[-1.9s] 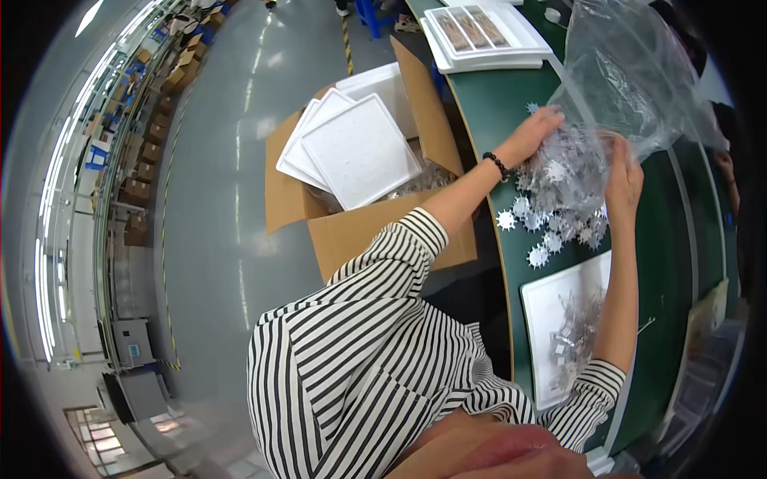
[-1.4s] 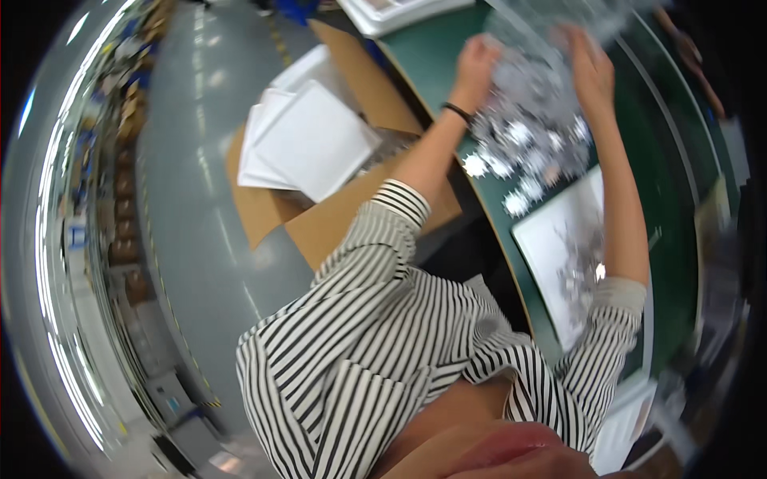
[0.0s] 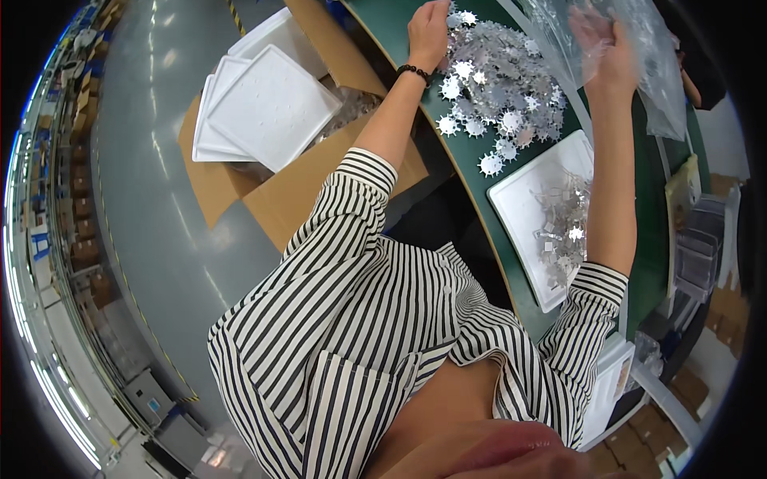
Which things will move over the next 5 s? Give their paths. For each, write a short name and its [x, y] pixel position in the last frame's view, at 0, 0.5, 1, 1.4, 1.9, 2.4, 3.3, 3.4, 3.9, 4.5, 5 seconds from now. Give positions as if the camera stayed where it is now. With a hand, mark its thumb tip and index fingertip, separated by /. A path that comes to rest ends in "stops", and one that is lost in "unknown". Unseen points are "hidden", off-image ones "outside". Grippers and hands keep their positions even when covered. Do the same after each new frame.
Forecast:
clear plastic bag: [623, 54] [464, 24] [248, 166] [255, 164] [277, 174] hidden hidden hidden hidden hidden [397, 199]
silver star ornament: hidden hidden hidden hidden hidden hidden hidden [424, 117] [421, 136] [564, 212] [584, 230]
string with white tag: hidden hidden hidden hidden hidden hidden hidden hidden hidden [630, 297] [586, 241]
left hand: [439, 7]/[436, 8] [392, 60]/[386, 29] [255, 182]/[248, 170] [238, 186]/[231, 173] [234, 183]/[231, 165] [268, 199]/[271, 191] [432, 118]/[415, 125] [426, 115]/[415, 126] [419, 129]/[424, 130] [567, 212]/[569, 187] [580, 238]/[587, 219]
right hand: [601, 5]/outside [486, 22]/[477, 6] [327, 188]/[322, 172] [380, 196]/[370, 189] [403, 231]/[394, 223] [423, 250]/[411, 246] [491, 279]/[484, 269] [502, 287]/[496, 276] [595, 304]/[589, 301] [631, 299]/[633, 289] [582, 253]/[573, 248]

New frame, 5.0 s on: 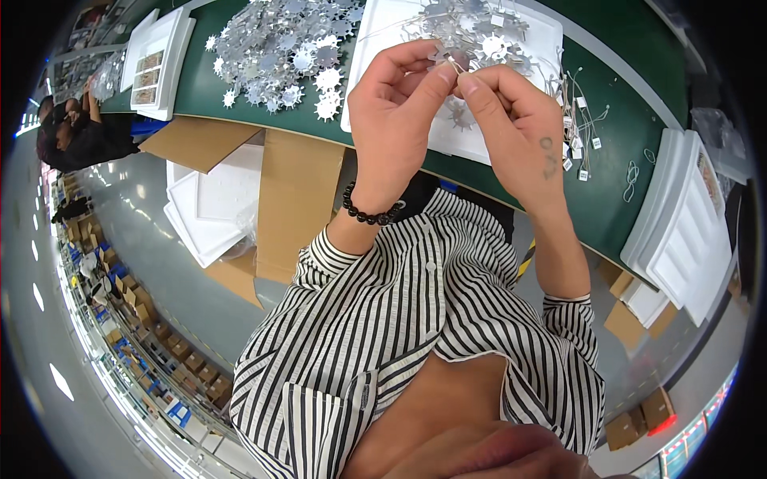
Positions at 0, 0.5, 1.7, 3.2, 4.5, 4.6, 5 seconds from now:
silver star ornament: [443, 62] [440, 63] [439, 45] hidden hidden hidden hidden
string with white tag: [460, 69] [458, 77] [470, 54] hidden hidden hidden hidden
silver star ornament: hidden hidden hidden hidden [406, 81] [399, 82] [390, 73]
string with white tag: hidden hidden hidden hidden [439, 83] [432, 94] [422, 100]
left hand: [447, 76]/[434, 47] [448, 82]/[437, 49] [412, 33]/[409, 27] [339, 62]/[336, 45] [394, 68]/[400, 49] [392, 70]/[396, 52] [391, 78]/[379, 60]
right hand: [466, 89]/[456, 94] [478, 73]/[463, 84] [523, 99]/[530, 61] [658, 105]/[649, 98] [446, 95]/[442, 111] [443, 96]/[437, 114] [433, 105]/[437, 132]

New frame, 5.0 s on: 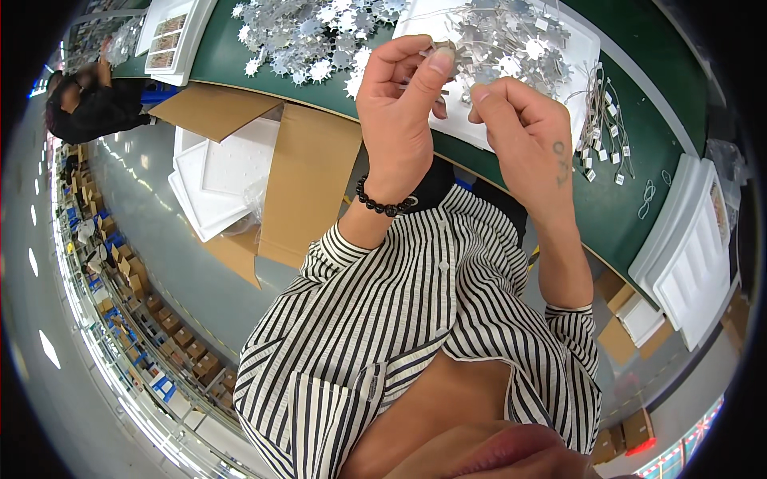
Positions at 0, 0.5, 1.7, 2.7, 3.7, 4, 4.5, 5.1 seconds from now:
silver star ornament: [440, 56] [441, 60] [470, 79] [475, 99] [471, 96] [503, 91] hidden hidden
string with white tag: [470, 89] [464, 70] [485, 72] [491, 96] [491, 85] [506, 89] hidden hidden
left hand: [442, 62]/[429, 42] [443, 70]/[418, 50] [461, 100]/[442, 76] [453, 120]/[445, 102] [487, 105]/[490, 104] [460, 64]/[458, 68] [409, 76]/[408, 55] [429, 96]/[424, 67]
right hand: [480, 96]/[480, 123] [478, 85]/[470, 115] [495, 87]/[478, 102] [489, 116]/[468, 129] [511, 81]/[491, 93] [498, 93]/[493, 71] [594, 88]/[605, 68] [622, 124]/[626, 115]

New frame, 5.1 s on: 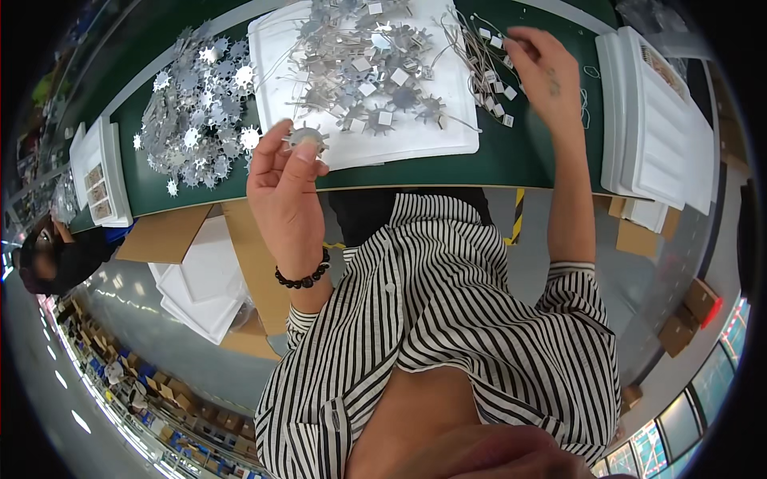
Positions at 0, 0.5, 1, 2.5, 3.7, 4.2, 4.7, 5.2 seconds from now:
silver star ornament: [307, 140] [341, 108] [356, 105] [370, 136] [336, 149] [359, 127] [362, 117] [382, 135]
string with white tag: [494, 36] [523, 16] [365, 112] [374, 139] hidden [360, 130] [344, 117] [343, 154]
left hand: [301, 148]/[285, 122] [332, 134]/[310, 106] [348, 131]/[325, 92] [351, 158]/[358, 131] [327, 146]/[329, 123] [342, 153]/[337, 124] [261, 131]/[258, 118] [237, 159]/[230, 152]
right hand: [511, 45]/[512, 34] outside [374, 129]/[370, 124] [377, 158]/[332, 111] [361, 171]/[339, 136] [365, 166]/[333, 113] [364, 136]/[341, 87] [524, 6]/[544, 28]

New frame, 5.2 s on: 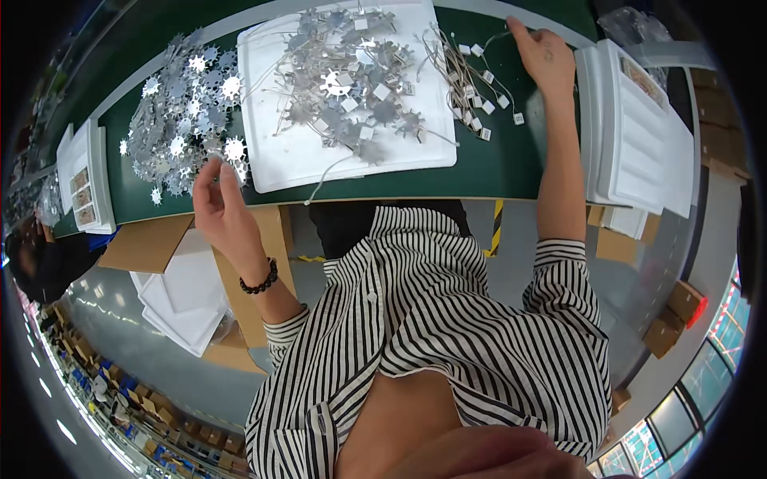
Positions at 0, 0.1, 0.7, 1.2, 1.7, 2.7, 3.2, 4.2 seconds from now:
silver star ornament: hidden hidden hidden [215, 210] [212, 221] [268, 82] [279, 101] [302, 109]
string with white tag: [491, 40] [485, 42] [551, 42] [554, 143] [540, 125] [312, 65] [295, 88] [307, 103]
left hand: [225, 171]/[217, 163] [221, 188]/[211, 181] [253, 177]/[231, 174] [222, 208]/[205, 195] [218, 212]/[200, 200] [272, 109]/[245, 70] [299, 126]/[259, 93] [312, 125]/[290, 99]
right hand: [508, 25]/[526, 46] [506, 23]/[526, 43] [575, 15]/[560, 9] [590, 113]/[581, 104] [564, 106]/[556, 99] [326, 91]/[322, 82] [309, 110]/[312, 101] [324, 97]/[310, 107]

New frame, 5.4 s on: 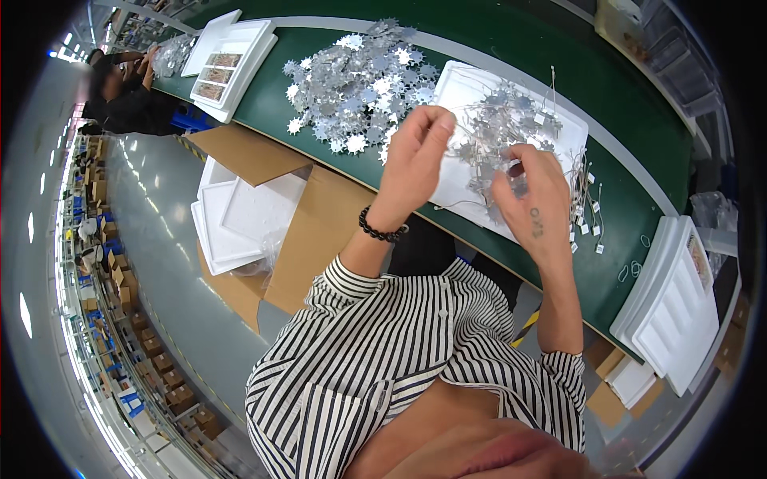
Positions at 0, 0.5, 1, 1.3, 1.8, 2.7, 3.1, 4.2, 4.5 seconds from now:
silver star ornament: hidden hidden hidden [434, 39] [492, 161] [564, 193] [559, 184] [532, 155] [542, 159]
string with white tag: hidden hidden [582, 171] [617, 182] [630, 188] [588, 195] [577, 176] [588, 162] [571, 166]
left hand: [453, 127]/[458, 131] [415, 31]/[406, 30] [431, 29]/[433, 24] [436, 38]/[436, 15] [499, 163]/[501, 141] [560, 215]/[565, 175] [548, 207]/[560, 169] [519, 153]/[526, 131] [530, 153]/[541, 134]
right hand: [502, 175]/[507, 148] [603, 195]/[598, 184] [584, 174]/[589, 161] [627, 172]/[623, 164] [649, 176]/[642, 165] [616, 175]/[625, 160] [597, 167]/[603, 152] [618, 173]/[605, 146] [590, 164]/[581, 141]

